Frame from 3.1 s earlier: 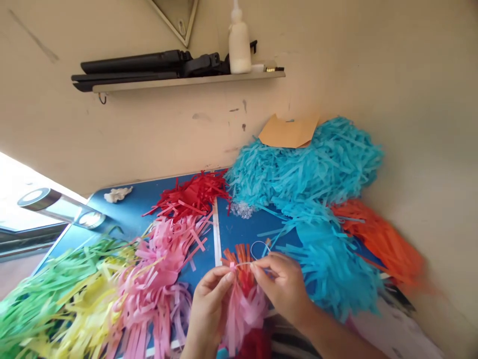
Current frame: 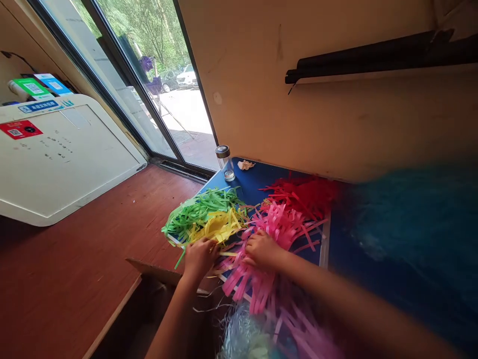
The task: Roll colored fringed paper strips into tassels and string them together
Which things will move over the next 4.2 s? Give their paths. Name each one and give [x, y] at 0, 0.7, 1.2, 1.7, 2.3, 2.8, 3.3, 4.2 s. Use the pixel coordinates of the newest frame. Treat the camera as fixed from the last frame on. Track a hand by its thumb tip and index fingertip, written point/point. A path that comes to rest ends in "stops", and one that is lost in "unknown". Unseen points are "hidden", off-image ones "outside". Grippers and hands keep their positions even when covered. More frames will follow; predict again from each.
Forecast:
yellow fringed paper tassel: [218, 227] [225, 233] [227, 233] [226, 229] [230, 180] [312, 207] [363, 265] [364, 279]
left hand: [217, 244]/[218, 245] [227, 251]/[221, 254] [230, 248]/[217, 252] [224, 243]/[219, 242] [229, 160]/[230, 161] [305, 205]/[303, 209] [332, 264]/[350, 263] unknown
right hand: [243, 263]/[249, 254] [237, 251]/[237, 243] [236, 250]/[237, 245] [226, 269]/[228, 248] [227, 267]/[234, 253] [297, 217]/[289, 218] unknown

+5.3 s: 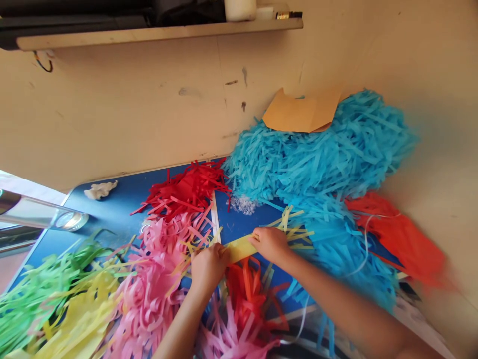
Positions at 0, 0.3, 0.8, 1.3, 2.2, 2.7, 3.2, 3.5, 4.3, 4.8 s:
yellow fringed paper tassel: [240, 248] [240, 248] [241, 246] [239, 246] [239, 244] [239, 243] [235, 240] [239, 239] [239, 238] [238, 235]
left hand: [224, 249]/[222, 257] [226, 249]/[226, 242] [228, 262]/[233, 258] [228, 257]/[229, 254] [226, 244]/[222, 254] [231, 251]/[234, 253] [226, 246]/[230, 249] [224, 245]/[226, 248] [225, 245]/[234, 245] [230, 238]/[232, 239]
right hand: [252, 237]/[258, 241] [252, 236]/[257, 236] [257, 247]/[248, 243] [252, 250]/[250, 243] [251, 236]/[256, 239] [251, 245]/[251, 245] [246, 240]/[246, 238] [252, 236]/[255, 236] [250, 235]/[251, 237] [248, 228]/[248, 229]

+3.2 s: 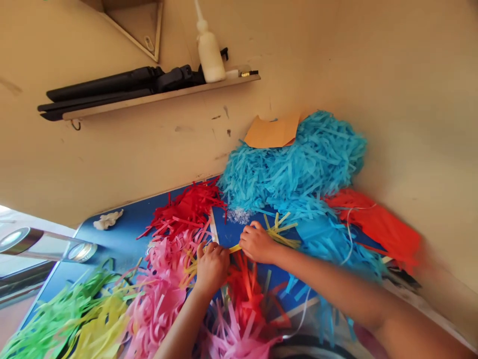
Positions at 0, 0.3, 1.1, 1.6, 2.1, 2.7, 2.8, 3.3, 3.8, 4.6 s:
yellow fringed paper tassel: [235, 248] [239, 248] [238, 246] [237, 244] [236, 247] [237, 245] [237, 245] [235, 246] [237, 257] [239, 316]
left hand: [227, 255]/[231, 258] [225, 255]/[227, 258] [226, 255]/[234, 254] [230, 247]/[232, 248] [229, 249]/[231, 253] [224, 247]/[223, 251] [224, 247]/[224, 249] [232, 251]/[236, 250] [222, 255]/[230, 250] [223, 292]/[224, 287]
right hand: [244, 247]/[244, 246] [251, 244]/[253, 243] [247, 242]/[249, 245] [246, 236]/[246, 238] [241, 242]/[244, 245] [252, 235]/[254, 238] [253, 235]/[254, 239] [242, 244]/[244, 247] [229, 249]/[231, 252] [223, 275]/[227, 277]

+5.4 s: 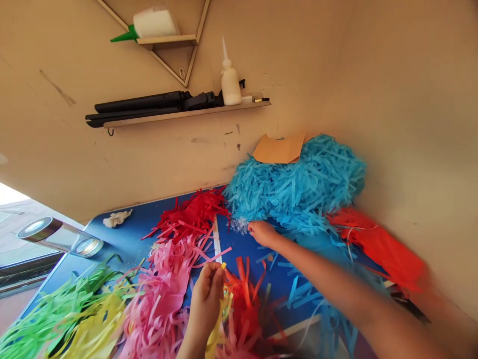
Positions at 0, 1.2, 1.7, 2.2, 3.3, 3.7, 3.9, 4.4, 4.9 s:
yellow fringed paper tassel: [219, 317] [222, 296] [224, 306] [235, 281] [242, 289] stops
right hand: [251, 232]/[249, 232] [228, 275]/[229, 269] [235, 277]/[237, 280] [238, 273]/[240, 279] [243, 280]/[245, 284] [246, 283]/[245, 288] [248, 285]/[245, 286] [248, 288]/[249, 290] [250, 284]/[251, 286]

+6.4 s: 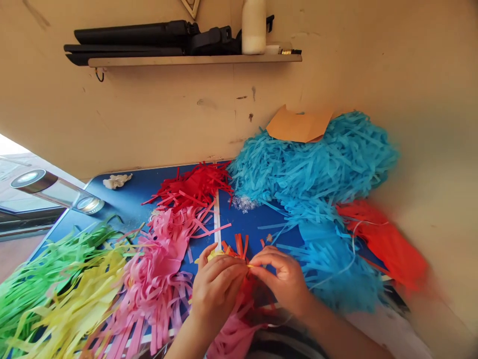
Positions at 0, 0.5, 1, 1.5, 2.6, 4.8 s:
yellow fringed paper tassel: [243, 265] [243, 275] [243, 284] [244, 293] [244, 299] hidden
white string: [353, 251] [348, 262] [317, 227] [276, 246] [250, 253] hidden
right hand: [251, 265]/[251, 268] [340, 219]/[339, 224] [317, 242]/[314, 247] [304, 207]/[307, 210] [243, 272]/[233, 256] unknown

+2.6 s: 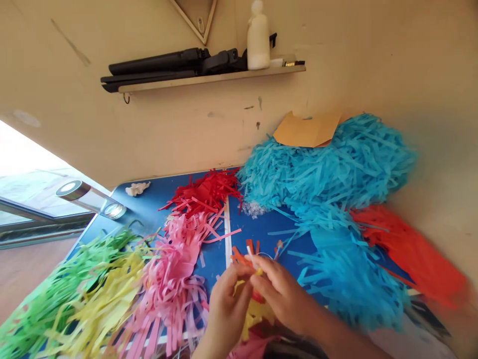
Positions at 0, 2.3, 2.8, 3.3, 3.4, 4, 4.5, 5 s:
yellow fringed paper tassel: [254, 307] hidden hidden [226, 299] stops
green fringed paper sheet: hidden [96, 263] [79, 283] [100, 219] [155, 222] [221, 204] [231, 218] [236, 236]
white string: [258, 259] hidden hidden hidden hidden [368, 258] stops
left hand: [252, 280]/[252, 275] [70, 267]/[59, 267] [30, 303]/[22, 304] [101, 227]/[110, 223] [153, 227]/[158, 225] [214, 208]/[223, 195] [212, 222]/[221, 214] [220, 252]/[231, 240]

